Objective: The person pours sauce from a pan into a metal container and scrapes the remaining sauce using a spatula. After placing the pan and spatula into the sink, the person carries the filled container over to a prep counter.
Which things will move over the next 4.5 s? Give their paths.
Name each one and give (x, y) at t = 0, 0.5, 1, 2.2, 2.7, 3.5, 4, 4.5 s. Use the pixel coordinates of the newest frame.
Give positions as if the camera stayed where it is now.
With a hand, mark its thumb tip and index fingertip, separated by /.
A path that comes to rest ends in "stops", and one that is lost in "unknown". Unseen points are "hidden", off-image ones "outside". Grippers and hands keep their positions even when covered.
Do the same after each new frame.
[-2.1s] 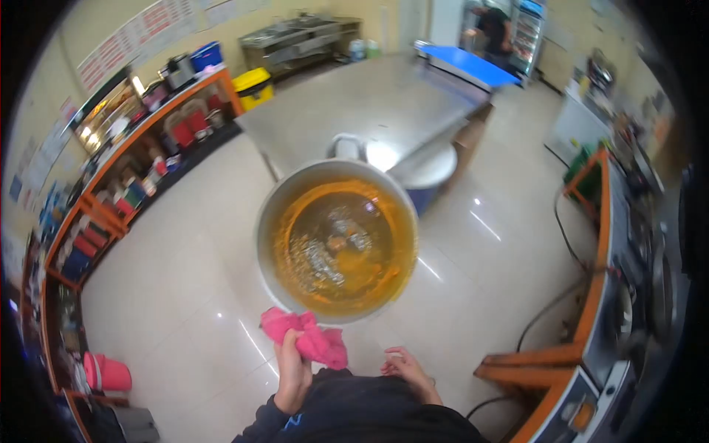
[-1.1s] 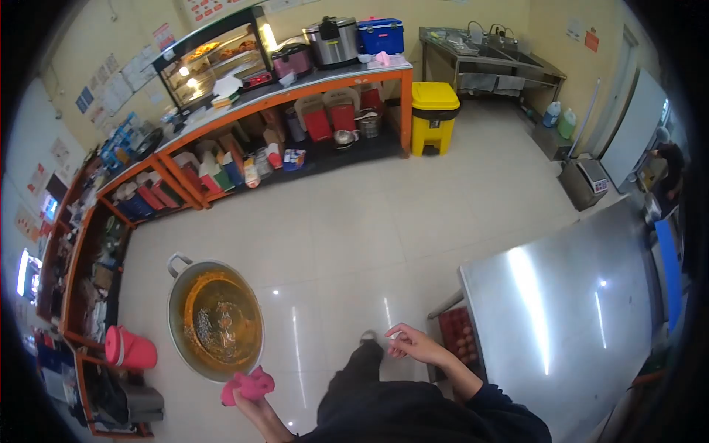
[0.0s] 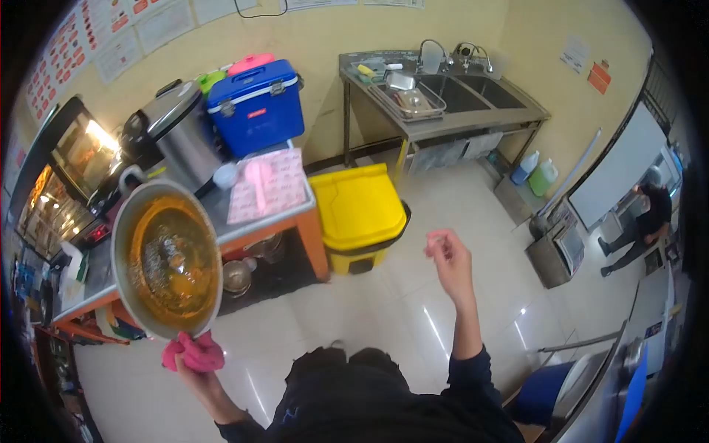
metal pan with two handles: (167, 259) (226, 234) (278, 237) outside outside hidden hidden hidden
pink cloth: (195, 352) (287, 281) hidden outside outside hidden hidden hidden
pink spatula with wooden handle: hidden hidden (400, 96) (286, 319) outside hidden hidden hidden
left hand: (182, 352)/(178, 334) (260, 273)/(251, 275) (331, 242)/(316, 254) outside outside unknown
right hand: (434, 241)/(432, 238) (400, 98)/(400, 96) (402, 100)/(403, 103) (296, 312)/(303, 315) outside unknown

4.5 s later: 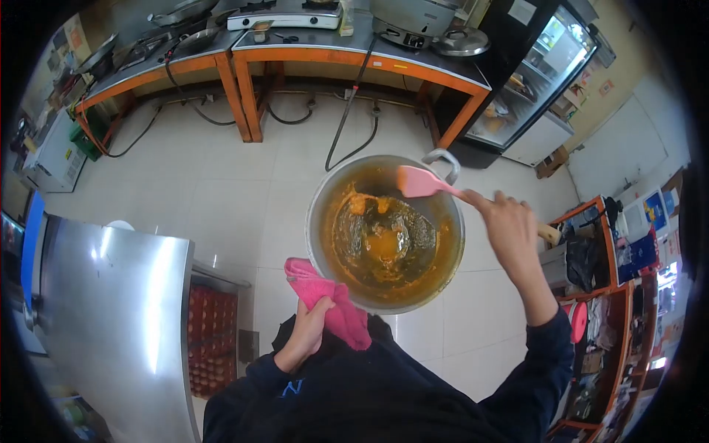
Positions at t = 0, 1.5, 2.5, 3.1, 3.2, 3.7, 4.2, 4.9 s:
metal pan with two handles: (385, 234) (286, 20) (265, 8) (253, 9) (249, 10) (243, 11) (245, 11) (249, 11)
pink cloth: (329, 302) (259, 39) (244, 21) (234, 24) (234, 24) (233, 25) (237, 25) (239, 25)
pink spatula with wooden handle: (474, 200) outside outside outside outside outside outside outside
left hand: (332, 302)/(331, 286) (260, 38)/(260, 37) (246, 20)/(244, 20) (234, 22)/(233, 23) (234, 23)/(231, 24) (234, 23)/(231, 25) (238, 23)/(235, 26) (240, 23)/(237, 26)
right hand: (488, 209)/(469, 193) outside outside outside outside outside outside outside

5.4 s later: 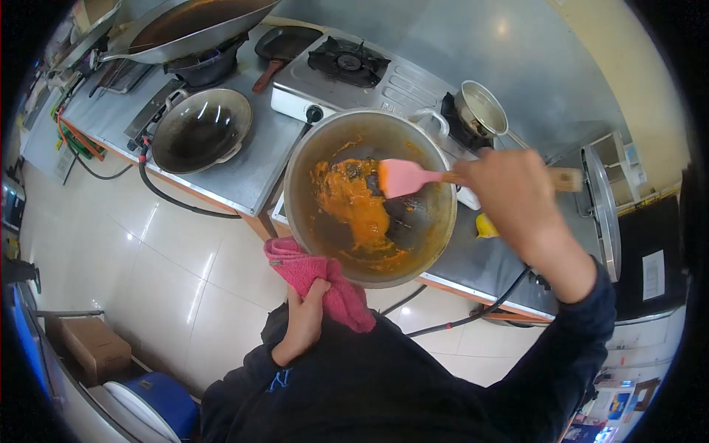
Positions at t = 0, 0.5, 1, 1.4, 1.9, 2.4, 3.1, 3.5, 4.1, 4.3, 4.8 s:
metal pan with two handles: (370, 198) (392, 203) (426, 213) (439, 226) (438, 229) (431, 232) (446, 236) (455, 237) (459, 213) (450, 202) (435, 187)
pink cloth: (321, 281) (340, 281) (366, 283) (378, 287) (379, 290) (371, 291) (390, 293) (401, 298) (417, 286) (407, 279) (387, 263)
pink spatula with wooden handle: (471, 178) (520, 228) (532, 263) (527, 282) (505, 288) (482, 281) (527, 303) (545, 253) (501, 180) (516, 164) (503, 166)
left hand: (324, 280)/(315, 259) (346, 279)/(337, 260) (369, 283)/(361, 263) (381, 285)/(375, 266) (382, 289)/(378, 273) (377, 291)/(371, 271) (394, 288)/(393, 270) (402, 289)/(406, 280) (416, 279)/(416, 267) (405, 274)/(405, 262) (382, 256)/(390, 249)
right hand: (484, 184)/(482, 186) (527, 225)/(532, 225) (535, 262)/(537, 258) (533, 276)/(538, 276) (509, 280)/(507, 279) (486, 281)/(490, 284) (528, 299)/(547, 306) (537, 253)/(551, 250) (504, 186)/(513, 178) (510, 168)/(517, 162) (492, 170)/(507, 159)

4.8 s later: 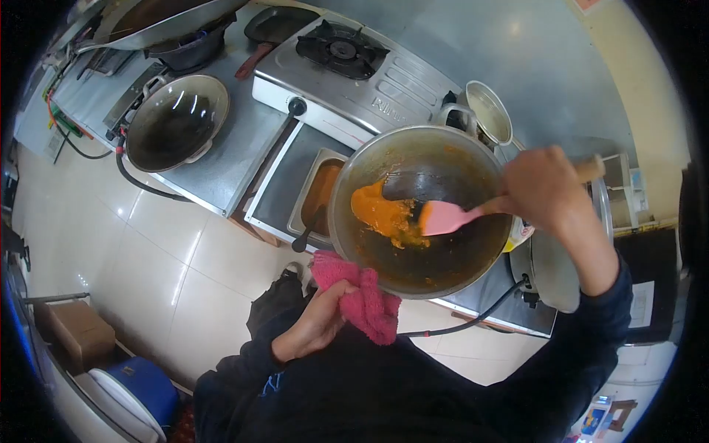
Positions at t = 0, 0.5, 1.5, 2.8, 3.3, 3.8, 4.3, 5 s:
metal pan with two handles: (421, 212) (422, 214) (413, 212) (409, 217) (409, 219) (412, 223) (414, 222) (414, 217)
pink spatula with wooden handle: (504, 203) (502, 211) (468, 226) (433, 219) (444, 242) (452, 220) (427, 185) (482, 194)
right hand: (491, 206)/(510, 193) (490, 210)/(507, 198) (468, 225)/(484, 212) (428, 221)/(450, 208) (439, 240)/(464, 232) (447, 226)/(477, 220) (423, 195)/(449, 184) (467, 192)/(491, 189)

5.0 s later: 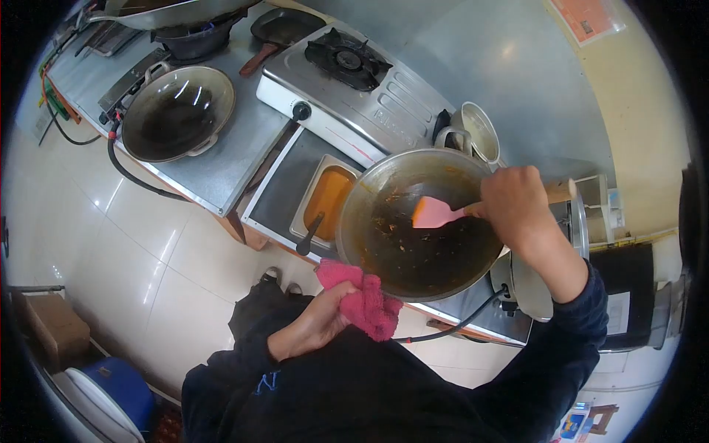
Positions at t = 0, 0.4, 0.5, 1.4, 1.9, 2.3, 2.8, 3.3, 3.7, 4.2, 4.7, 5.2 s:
metal pan with two handles: (421, 225) (421, 226) (424, 227) (337, 351) outside outside hidden hidden hidden hidden hidden hidden
pink cloth: (361, 297) (361, 300) (362, 301) (348, 425) outside outside hidden hidden hidden hidden hidden hidden
pink spatula with wooden handle: (485, 207) (441, 187) (454, 191) (426, 347) outside outside hidden hidden hidden hidden hidden hidden
left hand: (358, 287)/(369, 280) (359, 290)/(369, 284) (360, 292)/(370, 285) (350, 428)/(332, 415) outside outside unknown
right hand: (473, 204)/(492, 203) (436, 197)/(454, 192) (450, 197)/(464, 191) (472, 354)/(485, 338) outside outside unknown

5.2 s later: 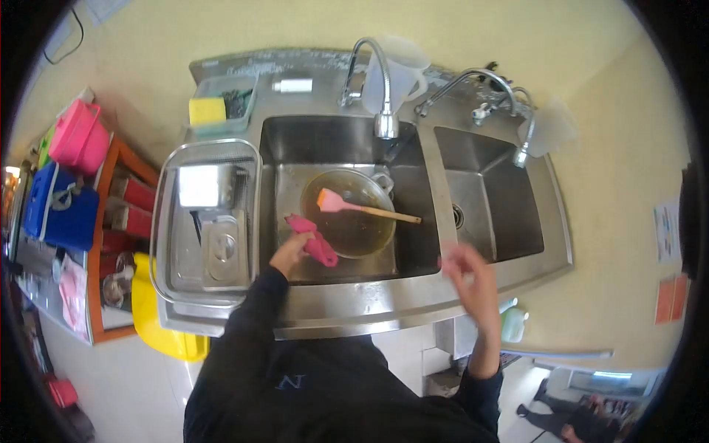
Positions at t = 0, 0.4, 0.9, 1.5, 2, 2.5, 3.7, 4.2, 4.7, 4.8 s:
pink cloth: (312, 239) (311, 255) (303, 250) (323, 258) (275, 356) outside hidden hidden hidden hidden
flexible chrome faucet: (380, 61) (379, 65) (373, 64) (370, 68) (365, 63) (365, 63) hidden hidden hidden hidden
left hand: (314, 239)/(314, 231) (312, 249)/(312, 248) (303, 251)/(293, 242) (328, 263)/(311, 256) (285, 367)/(257, 356) outside unknown
right hand: (444, 263)/(446, 244) (381, 98)/(379, 94) (375, 96)/(367, 95) (357, 101)/(358, 101) (407, 170)/(407, 171) outside (98, 435)/(105, 433) unknown

